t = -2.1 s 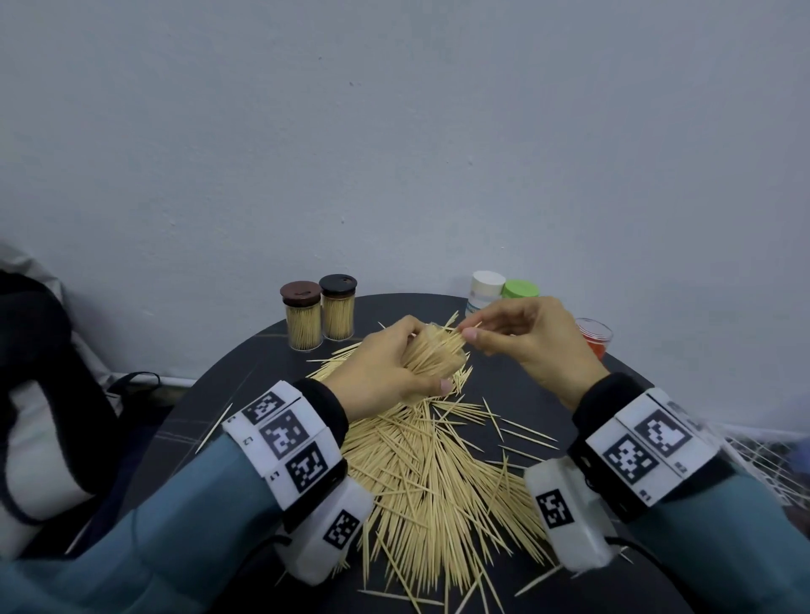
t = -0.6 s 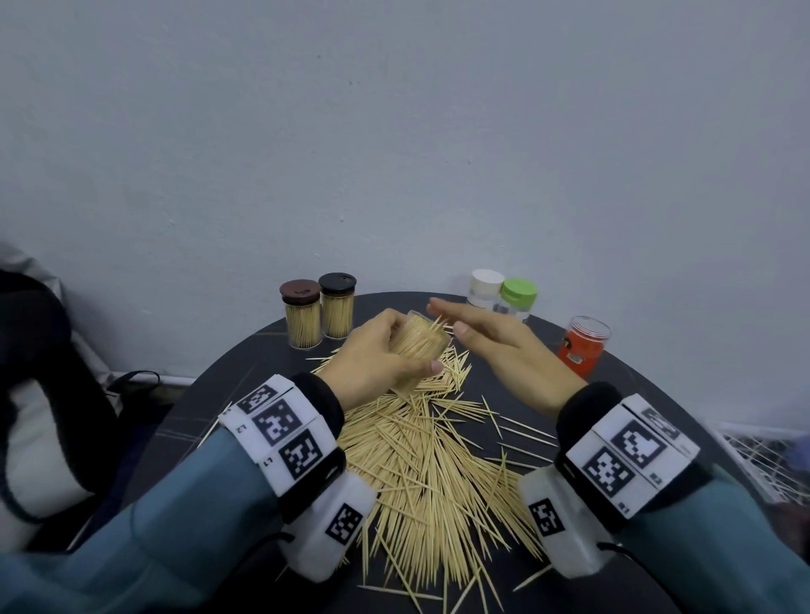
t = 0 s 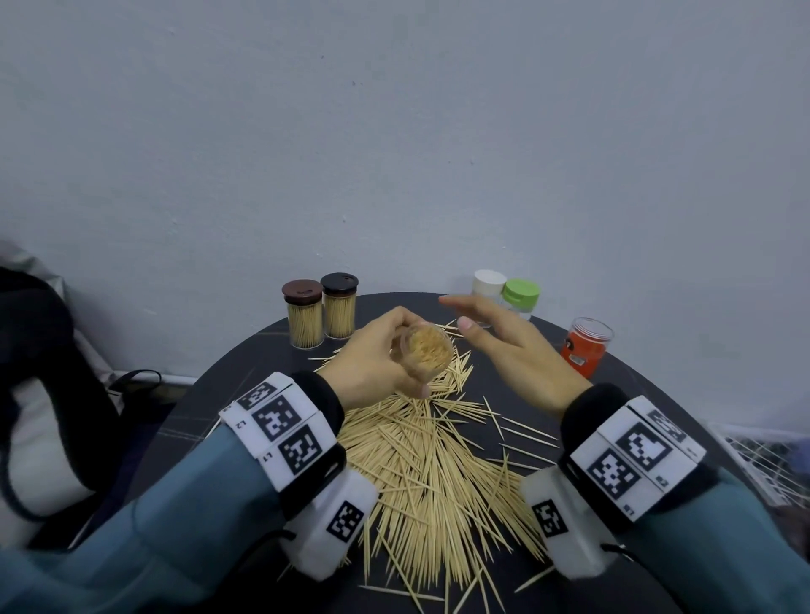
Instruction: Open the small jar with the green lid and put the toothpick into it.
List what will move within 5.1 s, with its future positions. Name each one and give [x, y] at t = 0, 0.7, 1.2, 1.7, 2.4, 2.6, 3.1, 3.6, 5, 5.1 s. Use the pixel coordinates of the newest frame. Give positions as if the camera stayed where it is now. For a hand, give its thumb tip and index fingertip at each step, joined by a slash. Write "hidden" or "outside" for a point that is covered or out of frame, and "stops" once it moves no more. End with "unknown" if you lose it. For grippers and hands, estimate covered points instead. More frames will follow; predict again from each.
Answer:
clear toothpick jar: [421, 352] [393, 312] [401, 314] [408, 325] [416, 337] [423, 345] [442, 361] [432, 350] [413, 340] [416, 339]
bunch of toothpicks: hidden hidden hidden hidden [469, 371] [490, 346] [474, 315] [447, 331] hidden hidden
left hand: [434, 392]/[431, 332] [413, 343]/[400, 288] [416, 348]/[403, 295] [421, 358]/[410, 305] [428, 370]/[419, 314] [443, 376]/[426, 325] [477, 402]/[454, 319] [468, 380]/[432, 327] [447, 360]/[415, 317] [443, 366]/[416, 317]
right hand: [453, 321]/[435, 295] [474, 381]/[424, 334] [454, 384]/[442, 366] [452, 394]/[457, 387] [459, 363]/[453, 378] [475, 333]/[470, 340] [474, 286]/[457, 289] [466, 279]/[431, 289] [452, 337]/[440, 321] [460, 397]/[456, 364]

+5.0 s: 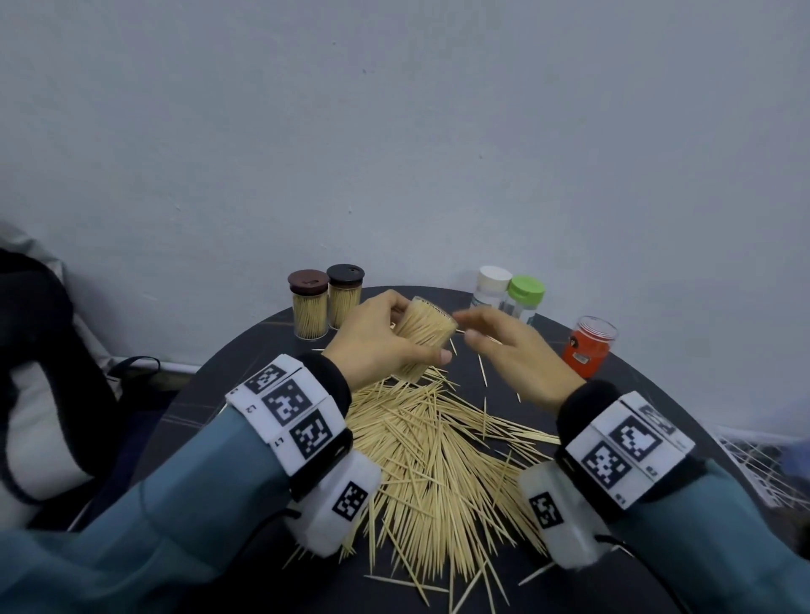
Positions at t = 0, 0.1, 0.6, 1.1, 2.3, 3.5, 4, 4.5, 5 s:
clear toothpick jar: [421, 333] [424, 332] [431, 337] [432, 342] [441, 357] [440, 355] [427, 338] [427, 341] [420, 341]
bunch of toothpicks: hidden hidden hidden hidden [466, 319] [451, 330] [433, 309] [430, 311] hidden
left hand: [456, 354]/[423, 310] [451, 360]/[424, 311] [435, 381]/[434, 317] [438, 383]/[437, 322] [475, 386]/[446, 338] [484, 380]/[450, 333] [460, 342]/[434, 316] [461, 347]/[432, 316] [455, 348]/[429, 318]
right hand: [460, 331]/[448, 315] [465, 392]/[462, 358] [436, 438]/[448, 395] [455, 418]/[450, 411] [460, 302]/[443, 305] [466, 298]/[428, 309] [473, 285]/[426, 283] [462, 290]/[434, 262] [448, 305]/[412, 295]

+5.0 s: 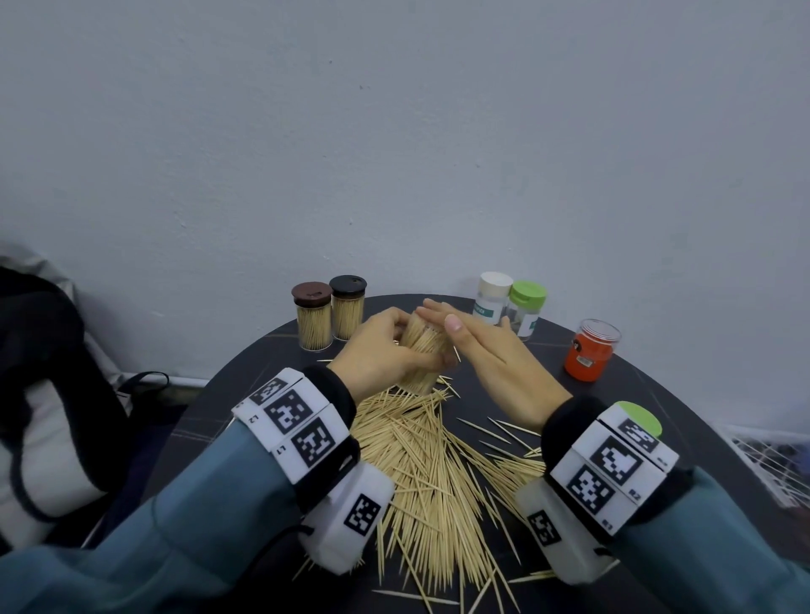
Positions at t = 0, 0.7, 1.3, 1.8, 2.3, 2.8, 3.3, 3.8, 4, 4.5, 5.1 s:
clear toothpick jar: [423, 349] [426, 330] [365, 275] [377, 285] [394, 302] [428, 353] [432, 359] [436, 372] [441, 371] [432, 355] [439, 357]
bunch of toothpicks: hidden hidden hidden hidden [455, 358] [469, 281] [449, 341] hidden hidden hidden hidden
left hand: [457, 356]/[431, 326] [431, 375]/[436, 313] [387, 307]/[363, 258] [396, 319]/[375, 267] [408, 337]/[391, 283] [449, 383]/[428, 331] [454, 390]/[434, 337] [456, 404]/[447, 348] [461, 400]/[446, 350] [449, 394]/[436, 334] [437, 401]/[449, 338]
right hand: [448, 314]/[413, 304] [463, 367]/[453, 347] [418, 344]/[410, 314] [422, 358]/[419, 353] [445, 361]/[454, 350] [462, 268]/[471, 264] [450, 290]/[425, 288] [438, 319]/[418, 308] [470, 293]/[439, 280] [465, 312]/[438, 295] [493, 478]/[489, 445]

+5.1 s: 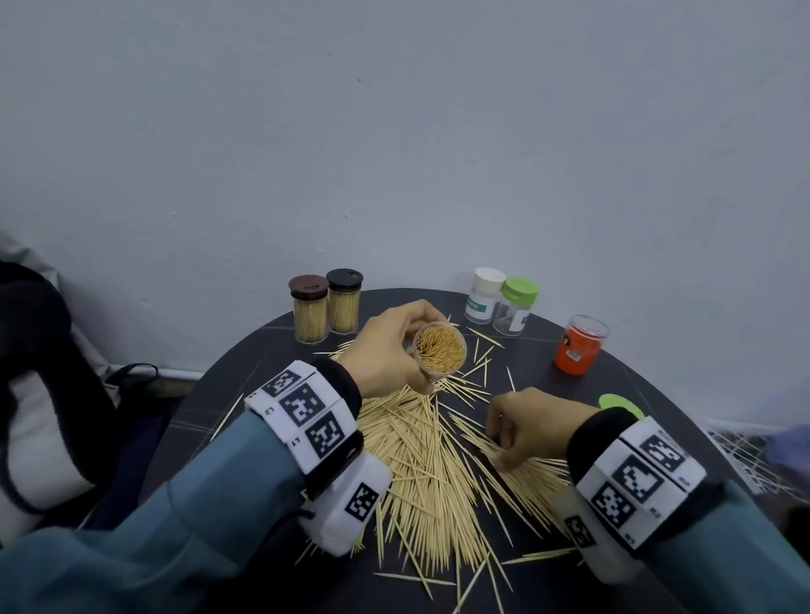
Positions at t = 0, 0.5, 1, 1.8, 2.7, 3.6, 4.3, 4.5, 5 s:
clear toothpick jar: [437, 349] [437, 348] [446, 376] [443, 381] [486, 375] [476, 346] [463, 346] [456, 344] [453, 349]
green lid: [620, 405] [620, 405] [620, 405] [620, 405] [633, 433] [527, 321] [504, 329] [499, 330] [495, 340]
bunch of toothpicks: hidden [510, 408] [483, 312] hidden hidden hidden hidden hidden hidden
left hand: [434, 393]/[446, 331] [439, 397]/[441, 334] [457, 416]/[449, 351] [457, 414]/[452, 355] [501, 408]/[490, 347] [501, 366]/[481, 316] [490, 367]/[473, 316] [474, 364]/[469, 316] [476, 374]/[473, 314]
right hand: [487, 466]/[482, 435] [492, 402]/[494, 400] [477, 305]/[481, 297] [459, 331]/[434, 318] [567, 410]/[557, 380] [501, 302]/[483, 286] [479, 318]/[464, 293] [475, 321]/[464, 300] [466, 328]/[461, 310]

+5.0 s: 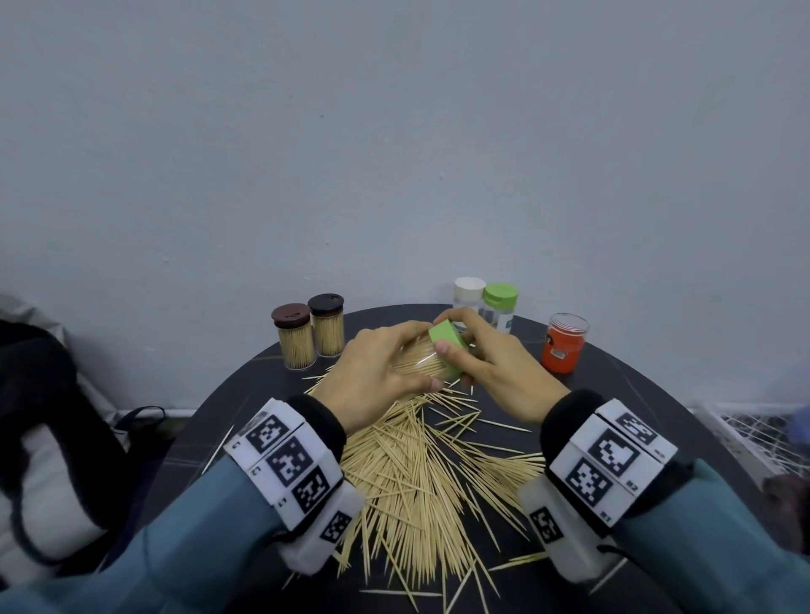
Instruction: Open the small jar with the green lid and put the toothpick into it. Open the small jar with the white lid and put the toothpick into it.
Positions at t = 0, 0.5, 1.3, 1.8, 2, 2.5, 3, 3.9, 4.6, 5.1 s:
clear toothpick jar: [421, 361] [390, 350] [250, 357] [257, 365] [254, 367] stops
green lid: [449, 348] [428, 346] [252, 326] [257, 335] [253, 338] stops
clear jar with teal label: [467, 303] [467, 303] [467, 303] [467, 303] [467, 303] [467, 303] [467, 303] [460, 305] [420, 378] [404, 401]
white lid: [470, 286] [470, 286] [470, 286] [470, 286] [470, 286] [470, 286] [470, 286] [467, 275] [443, 360] [424, 378]
left hand: [449, 383]/[443, 325] [417, 381]/[418, 326] [261, 359]/[237, 326] [267, 370]/[244, 336] [265, 372]/[240, 339] [269, 339]/[238, 301] [456, 291]/[453, 266] [467, 296]/[461, 263] [457, 390]/[440, 333] [451, 410]/[424, 357]
right hand: [433, 339]/[430, 322] [433, 385]/[427, 335] [450, 441]/[442, 406] [448, 441]/[440, 409] [449, 442]/[440, 411] [460, 433]/[450, 401] [517, 414]/[503, 397] [518, 409]/[498, 395] [465, 339]/[447, 344] [421, 389]/[416, 352]

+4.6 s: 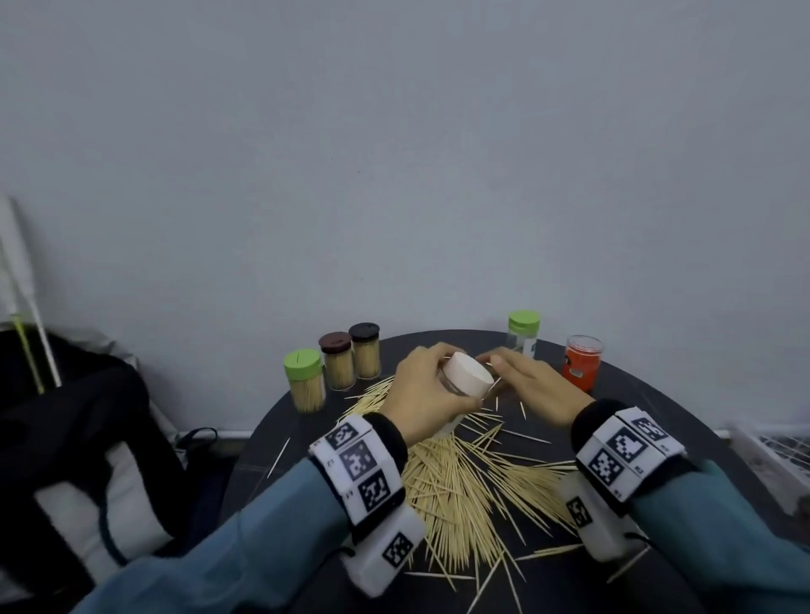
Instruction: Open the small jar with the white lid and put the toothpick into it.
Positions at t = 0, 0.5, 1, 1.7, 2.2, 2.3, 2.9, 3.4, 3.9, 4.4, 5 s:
clear jar with teal label: [449, 392] [437, 411] [447, 385] [385, 357] [277, 361] [278, 360] [324, 353] [332, 355] [327, 348] [345, 348] [396, 404]
white lid: [468, 375] [454, 387] [563, 398] [546, 413] [531, 427] [531, 427] [531, 427] hidden hidden hidden hidden
bunch of toothpicks: hidden hidden hidden hidden hidden hidden hidden hidden [410, 417] [435, 380] [459, 310]
left hand: [481, 402]/[466, 353] [477, 419]/[453, 375] [469, 398]/[457, 352] [408, 363]/[395, 326] [297, 357]/[286, 323] [298, 355]/[287, 320] [343, 351]/[332, 314] [354, 354]/[342, 319] [347, 343]/[336, 309] [364, 344]/[352, 312] [421, 401]/[418, 372]
right hand: [487, 358]/[472, 363] [451, 399]/[446, 369] [564, 416]/[542, 378] [447, 435]/[432, 405] [287, 489]/[253, 462] [300, 480]/[262, 463] [389, 486]/[360, 461] [403, 456]/[388, 436] [406, 420]/[399, 411] [423, 370]/[417, 386] [456, 285]/[448, 287]

